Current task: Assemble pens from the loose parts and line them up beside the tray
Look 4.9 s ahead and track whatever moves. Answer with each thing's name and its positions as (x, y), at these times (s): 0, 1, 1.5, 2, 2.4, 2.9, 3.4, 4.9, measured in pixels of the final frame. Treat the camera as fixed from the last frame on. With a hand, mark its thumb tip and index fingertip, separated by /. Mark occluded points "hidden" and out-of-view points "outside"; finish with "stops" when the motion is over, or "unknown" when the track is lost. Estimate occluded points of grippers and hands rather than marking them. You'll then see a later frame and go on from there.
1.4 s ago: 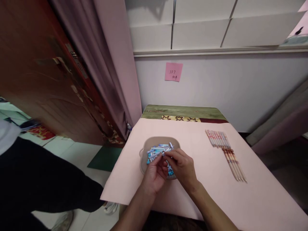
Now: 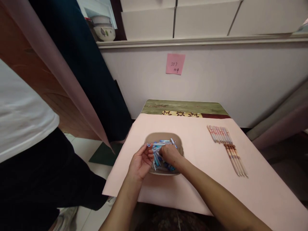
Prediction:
pen part with turquoise end: (149, 146) (160, 150) (161, 153) (160, 152) (156, 148) (150, 146) (148, 145) (145, 142)
left hand: (148, 145)/(148, 145) (159, 149)/(160, 149) (160, 150)/(161, 152) (160, 151)/(160, 152) (156, 149)/(157, 148) (149, 147)/(150, 146) (147, 145)/(149, 144) (142, 143)/(144, 141)
right hand: (163, 152)/(163, 155) (168, 154)/(166, 152) (168, 154)/(166, 155) (166, 154)/(164, 155) (158, 150)/(161, 144) (167, 153)/(166, 156) (155, 167)/(153, 165) (162, 159)/(161, 160)

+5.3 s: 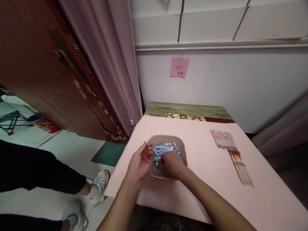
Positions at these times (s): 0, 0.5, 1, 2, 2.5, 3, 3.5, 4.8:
pen part with turquoise end: (148, 144) (162, 145) (164, 145) (162, 146) (158, 142) (147, 139) (151, 140) (152, 139)
left hand: (147, 145)/(148, 143) (161, 145)/(163, 146) (164, 144)/(163, 146) (159, 143)/(161, 144) (157, 142)/(158, 141) (146, 138)/(147, 137) (151, 140)/(152, 139) (152, 140)/(153, 139)
right hand: (164, 161)/(164, 162) (167, 147)/(166, 146) (168, 147)/(167, 148) (177, 146)/(176, 147) (172, 148)/(170, 151) (180, 147)/(177, 148) (168, 154)/(166, 157) (173, 149)/(172, 148)

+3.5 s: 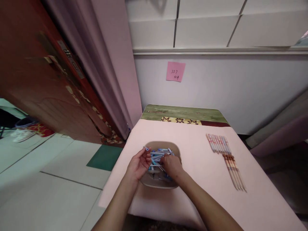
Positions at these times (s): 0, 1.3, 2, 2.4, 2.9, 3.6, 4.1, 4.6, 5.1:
pen part with turquoise end: (147, 149) (148, 148) (149, 150) (148, 149) (157, 155) (144, 149) stops
left hand: (147, 149)/(148, 148) (148, 149)/(149, 148) (150, 152)/(152, 149) (149, 150)/(150, 150) (159, 157)/(159, 155) (144, 149)/(145, 148) stops
right hand: (164, 161)/(163, 164) (169, 158)/(168, 157) (173, 154)/(171, 154) (168, 163)/(166, 161) (169, 158)/(168, 157) (180, 146)/(178, 145) (162, 157)/(160, 153) (166, 172)/(164, 171) (167, 174)/(167, 173)

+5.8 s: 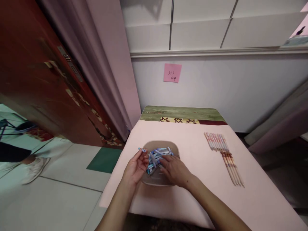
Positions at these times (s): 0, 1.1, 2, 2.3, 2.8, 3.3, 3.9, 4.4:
pen part with turquoise end: (142, 150) (144, 155) (150, 159) (150, 159) (149, 158) (144, 144) (147, 136) (148, 136)
left hand: (143, 150)/(144, 150) (145, 156)/(147, 155) (151, 161)/(153, 157) (151, 161)/(152, 159) (150, 160)/(152, 158) (145, 146)/(147, 143) (149, 138)/(150, 136) (149, 138)/(150, 136)
right hand: (161, 169)/(159, 161) (170, 159)/(169, 158) (166, 168)/(161, 165) (163, 169)/(162, 162) (163, 168)/(161, 164) (164, 158)/(162, 154) (166, 148)/(165, 145) (166, 150)/(164, 149)

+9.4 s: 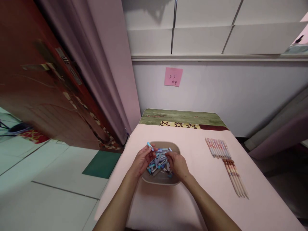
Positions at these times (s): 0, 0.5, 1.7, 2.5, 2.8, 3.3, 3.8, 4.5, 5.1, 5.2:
pen part with turquoise end: (151, 147) (150, 146) (150, 146) (152, 145) (145, 146) (152, 146) (153, 147) (156, 154) stops
pale blue pen barrel: hidden hidden (166, 153) (172, 145) (181, 146) (170, 149) (169, 149) (163, 150) (171, 146) (171, 145)
left hand: (153, 148)/(154, 145) (152, 148)/(154, 145) (152, 147)/(153, 145) (153, 146)/(155, 145) (147, 147)/(148, 147) (153, 147)/(155, 146) (154, 149)/(156, 148) (161, 157)/(160, 153) (157, 153)/(159, 154) (157, 153)/(159, 154)
right hand: (169, 157)/(165, 155) (169, 161)/(166, 160) (166, 156)/(167, 155) (171, 150)/(170, 148) (181, 147)/(178, 145) (170, 150)/(167, 151) (169, 150)/(167, 151) (166, 154)/(167, 155) (170, 148)/(170, 149) (170, 149)/(170, 149)

